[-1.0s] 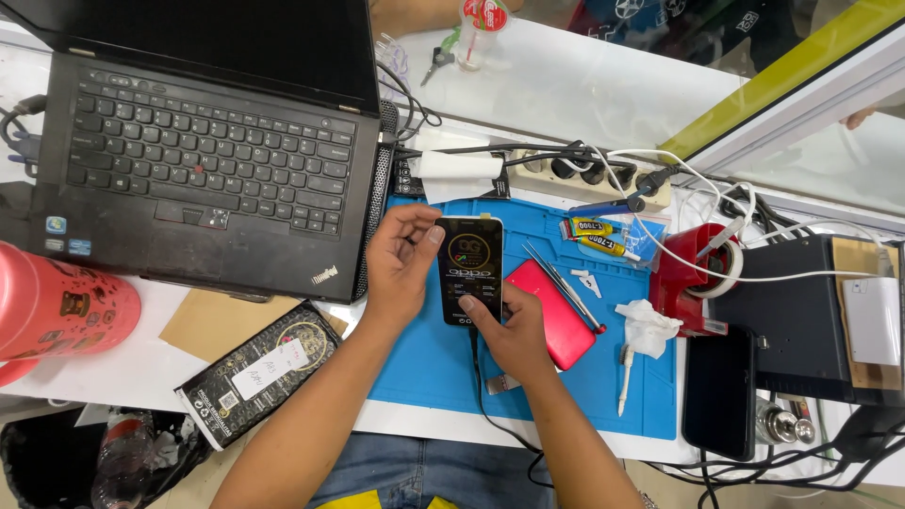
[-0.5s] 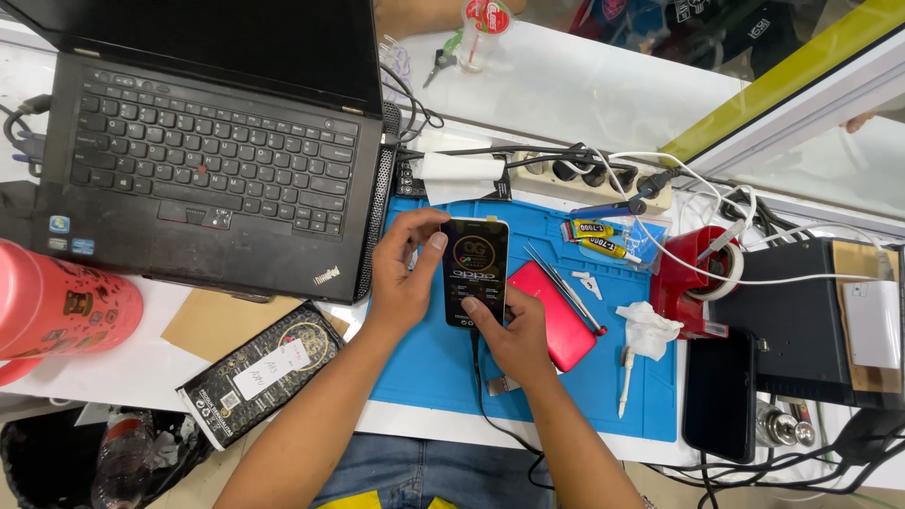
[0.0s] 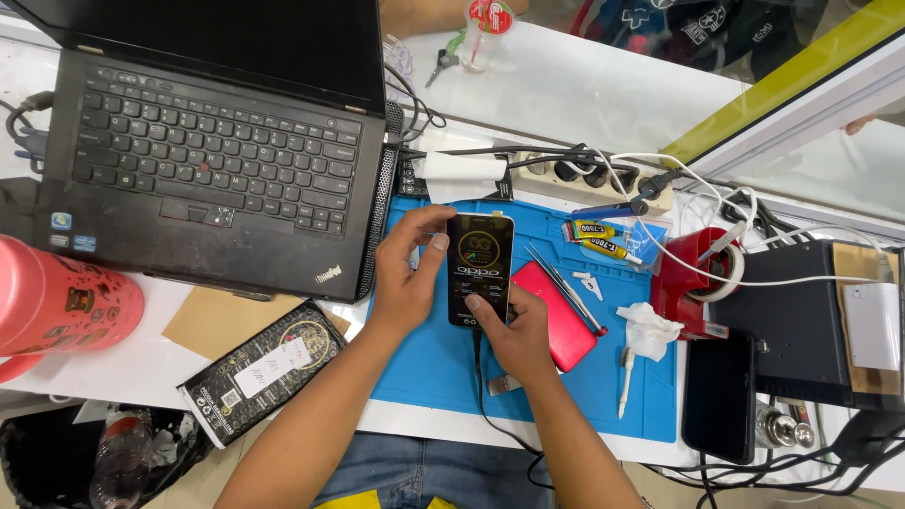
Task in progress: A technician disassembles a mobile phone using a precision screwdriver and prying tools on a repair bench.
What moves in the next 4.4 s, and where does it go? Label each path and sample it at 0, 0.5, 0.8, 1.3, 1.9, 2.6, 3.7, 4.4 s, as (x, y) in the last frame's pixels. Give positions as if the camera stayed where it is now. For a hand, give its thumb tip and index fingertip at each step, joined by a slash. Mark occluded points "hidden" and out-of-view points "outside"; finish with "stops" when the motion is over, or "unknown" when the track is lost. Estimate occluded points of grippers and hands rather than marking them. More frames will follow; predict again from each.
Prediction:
left hand: (437, 231)/(452, 211) (441, 229)/(454, 210) (442, 235)/(455, 211) (439, 234)/(456, 212) (434, 232)/(452, 216) (458, 259)/(458, 214) (454, 256)/(458, 209) (452, 264)/(500, 240)
right hand: (466, 291)/(464, 294) (464, 288)/(464, 304) (463, 288)/(462, 303) (465, 293)/(461, 299) (461, 289)/(470, 318) (466, 291)/(471, 311) (473, 289)/(475, 306) (473, 285)/(472, 300)

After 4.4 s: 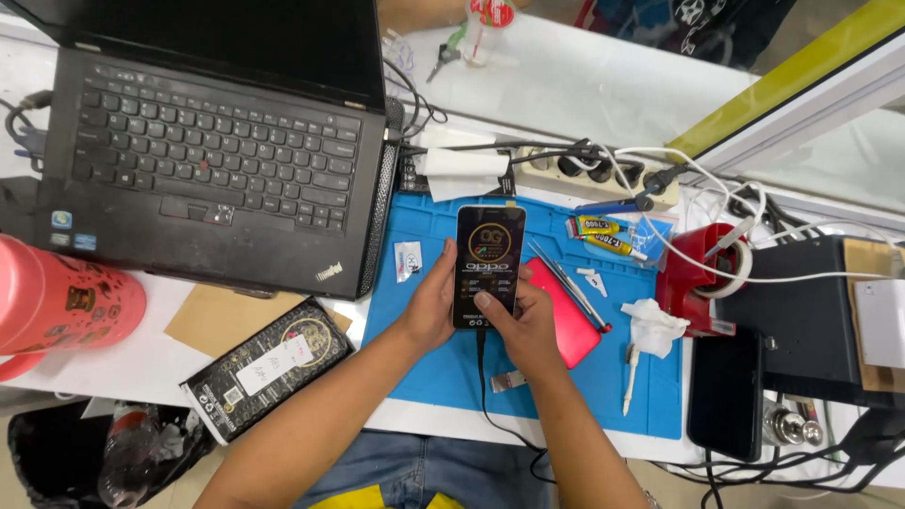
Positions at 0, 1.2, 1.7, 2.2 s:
left hand: (451, 261)/(501, 237) (450, 243)/(504, 243) (484, 251)/(526, 247) (498, 263)/(526, 251)

